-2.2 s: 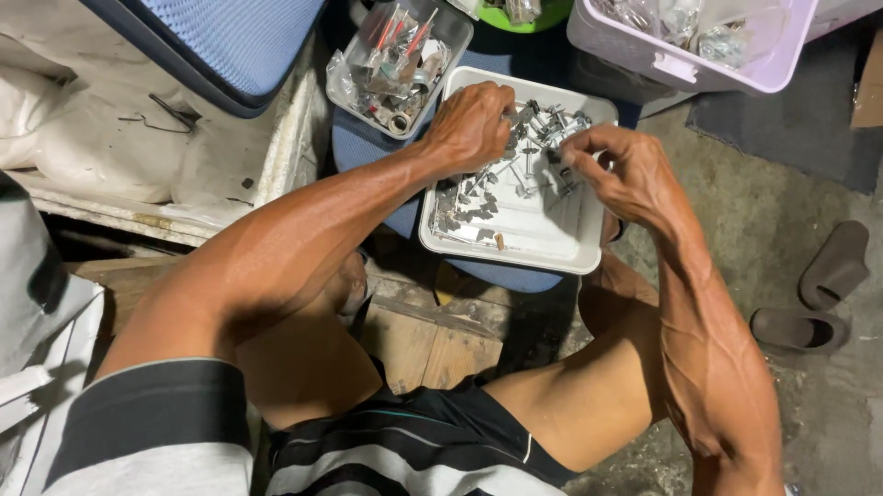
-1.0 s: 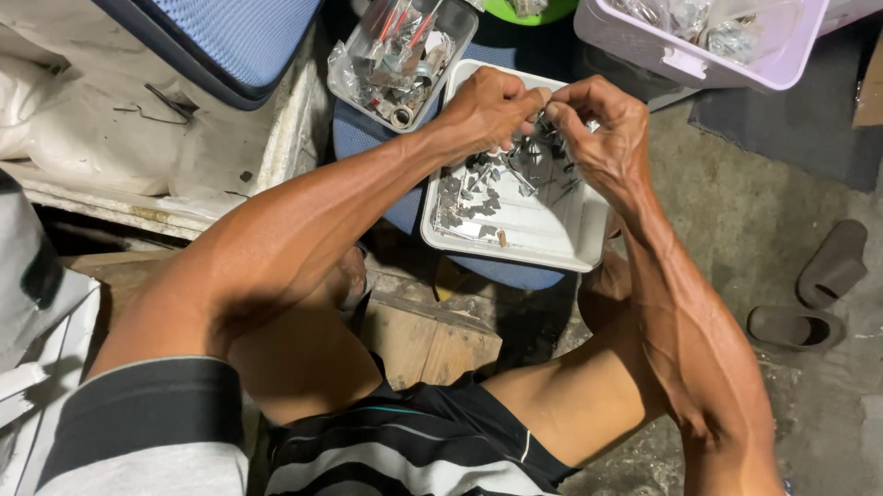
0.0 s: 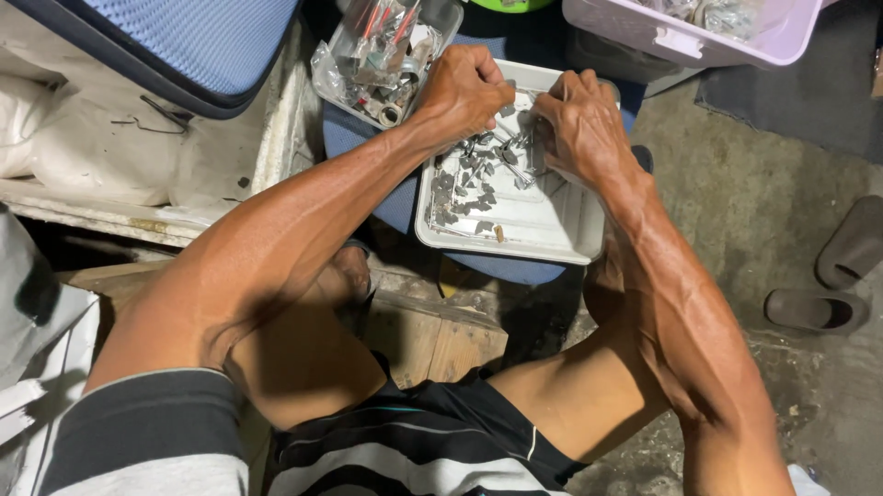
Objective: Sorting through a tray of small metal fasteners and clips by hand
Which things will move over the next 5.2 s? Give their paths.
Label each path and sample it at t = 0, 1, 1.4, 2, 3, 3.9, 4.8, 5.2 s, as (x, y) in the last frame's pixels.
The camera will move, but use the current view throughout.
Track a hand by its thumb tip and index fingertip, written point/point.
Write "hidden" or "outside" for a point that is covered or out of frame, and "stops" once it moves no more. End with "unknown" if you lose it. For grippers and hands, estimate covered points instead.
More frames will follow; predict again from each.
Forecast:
silver roofing nail: hidden (551, 122) (560, 116) (570, 164) hidden hidden hidden hidden
silver roofing nail: hidden hidden hidden hidden (555, 170) (573, 120) hidden hidden
left hand: (506, 96)/(500, 91) (503, 94)/(504, 91) (505, 95)/(509, 99) (494, 91)/(494, 108) (522, 113)/(517, 114) (535, 140)/(536, 134) (512, 88)/(520, 86) (475, 85)/(496, 95)
right hand: (547, 131)/(546, 119) (563, 131)/(559, 127) (574, 113)/(573, 112) (579, 167)/(575, 163) (563, 191)/(542, 131) (573, 126)/(569, 109) (546, 149)/(544, 137) (560, 174)/(541, 152)

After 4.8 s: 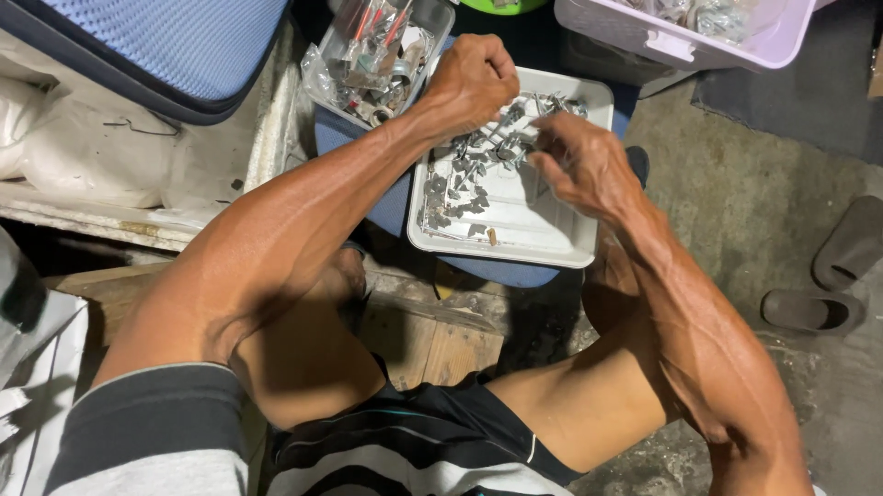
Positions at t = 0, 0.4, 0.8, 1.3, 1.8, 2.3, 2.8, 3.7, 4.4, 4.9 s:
silver roofing nail: hidden (521, 146) (556, 132) (575, 111) (549, 116) (557, 130) (570, 166) hidden hidden hidden
left hand: (506, 88)/(514, 87) (470, 85)/(491, 95) (484, 76)/(488, 103) (539, 136)/(538, 132) (536, 125)/(539, 119) (501, 72)/(509, 92) (467, 79)/(481, 102) (483, 84)/(505, 78) (492, 86)/(499, 96) (498, 73)/(504, 85)
right hand: (540, 150)/(538, 138) (554, 175)/(535, 153) (565, 141)/(563, 127) (579, 112)/(577, 99) (559, 120)/(557, 107) (564, 132)/(562, 118) (576, 164)/(577, 162) (586, 171)/(578, 172) (587, 156)/(585, 161) (526, 171)/(521, 169)

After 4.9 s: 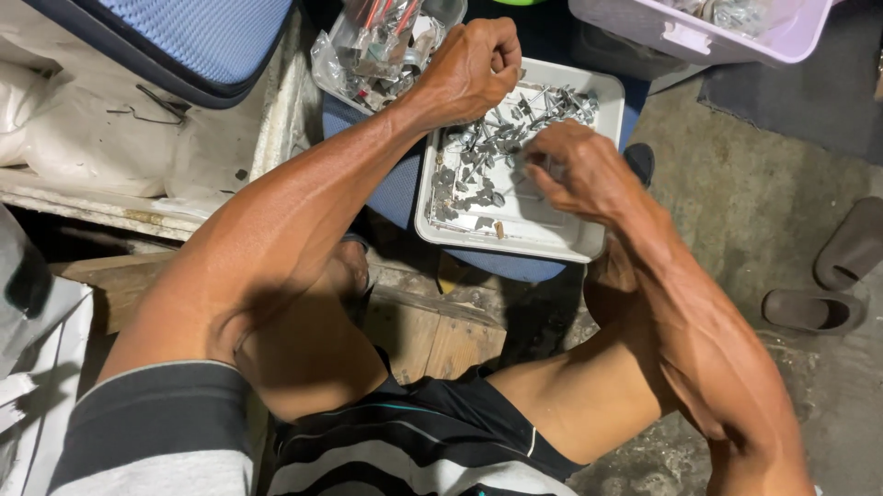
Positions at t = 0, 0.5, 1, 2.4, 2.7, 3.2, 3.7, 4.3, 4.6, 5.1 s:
silver roofing nail: hidden (516, 144) (537, 129) (554, 147) hidden hidden hidden hidden hidden hidden
silver roofing nail: hidden hidden hidden hidden hidden hidden (537, 114) (555, 109) (551, 111) (536, 93)
left hand: (507, 62)/(513, 74) (502, 84)/(503, 92) (509, 88)/(512, 93) (462, 104)/(479, 132) (479, 153)/(478, 157) (468, 87)/(476, 101) (472, 112)/(478, 125) (543, 110)/(543, 109) (543, 119)/(534, 123) (535, 90)/(517, 99)
right hand: (533, 162)/(528, 160) (518, 149)/(523, 144) (544, 129)/(548, 127) (568, 141)/(563, 139) (542, 148)/(541, 147) (536, 149)/(531, 155) (558, 134)/(544, 110) (563, 111)/(575, 120) (554, 121)/(560, 111) (556, 216)/(559, 210)

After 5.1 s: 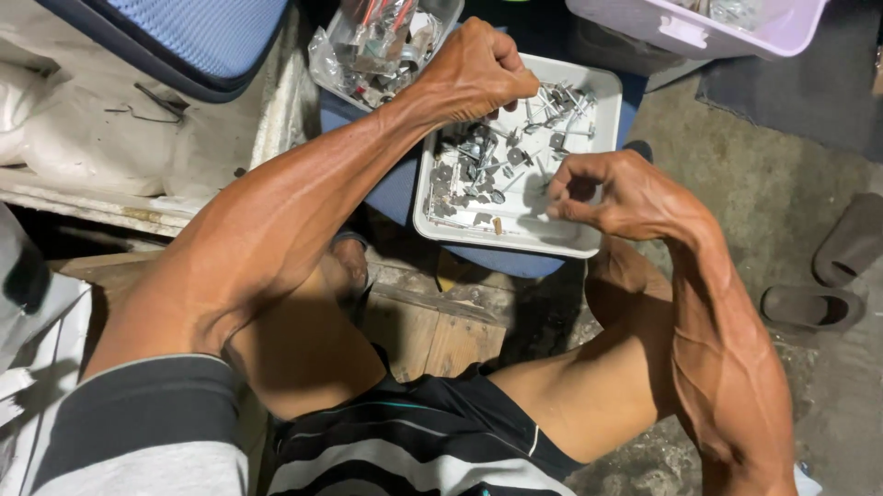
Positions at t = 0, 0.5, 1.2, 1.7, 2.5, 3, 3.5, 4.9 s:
silver roofing nail: hidden (564, 170) (568, 139) (563, 133) (557, 148) hidden hidden hidden
silver roofing nail: hidden hidden hidden hidden hidden (581, 119) (569, 121) (531, 190)
left hand: (531, 87)/(514, 97) (497, 91)/(488, 93) (548, 145)/(548, 150) (570, 150)/(569, 136) (532, 114)/(527, 123) (542, 120)/(538, 129) (553, 125)/(551, 120) (521, 200)/(532, 192)
right hand: (553, 213)/(556, 207) (585, 202)/(569, 160) (584, 146)/(579, 132) (568, 131)/(580, 135) (569, 162)/(568, 157) (599, 126)/(595, 113) (575, 128)/(585, 134) (538, 193)/(536, 178)

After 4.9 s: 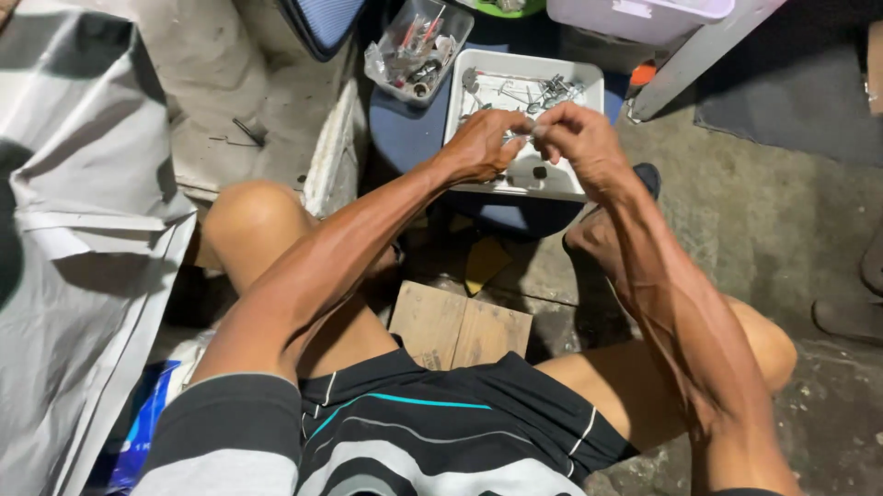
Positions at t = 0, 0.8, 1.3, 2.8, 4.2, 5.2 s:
silver roofing nail: (530, 131) (547, 125) (568, 143) (557, 142) hidden hidden
left hand: (522, 140)/(531, 135) (539, 130)/(534, 129) (540, 147)/(531, 141) (505, 85)/(504, 83) (579, 95)/(586, 103) (531, 95)/(533, 98)
right hand: (535, 129)/(533, 122) (549, 124)/(558, 128) (574, 134)/(584, 141) (561, 144)/(557, 145) (624, 139)/(617, 115) (599, 115)/(596, 84)

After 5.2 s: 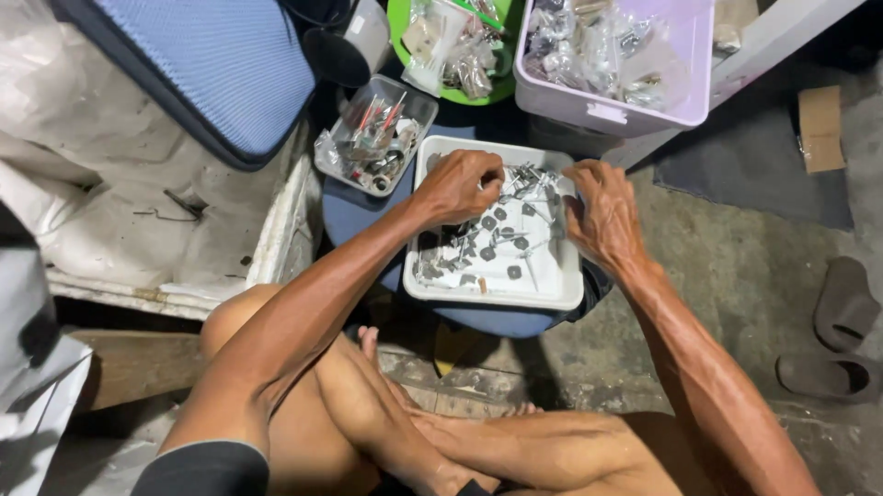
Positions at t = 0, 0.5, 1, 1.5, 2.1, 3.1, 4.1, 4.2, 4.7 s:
white plastic tray: (494, 223) (489, 240) (495, 244) stops
left hand: (496, 186)/(499, 188) (492, 176)/(487, 175) (498, 189)/(497, 181) (521, 209)/(528, 199) (500, 219)/(505, 222) (496, 207)/(504, 185) (506, 216)/(510, 216) (505, 216)/(509, 216) (523, 233)/(533, 206)
right hand: (569, 206)/(565, 175) (563, 217)/(566, 178) (535, 231)/(530, 212) (537, 229)/(540, 224) (529, 226)/(530, 213) (557, 229)/(552, 214) (530, 221)/(531, 206) (532, 222)/(534, 206) (522, 225)/(526, 210)

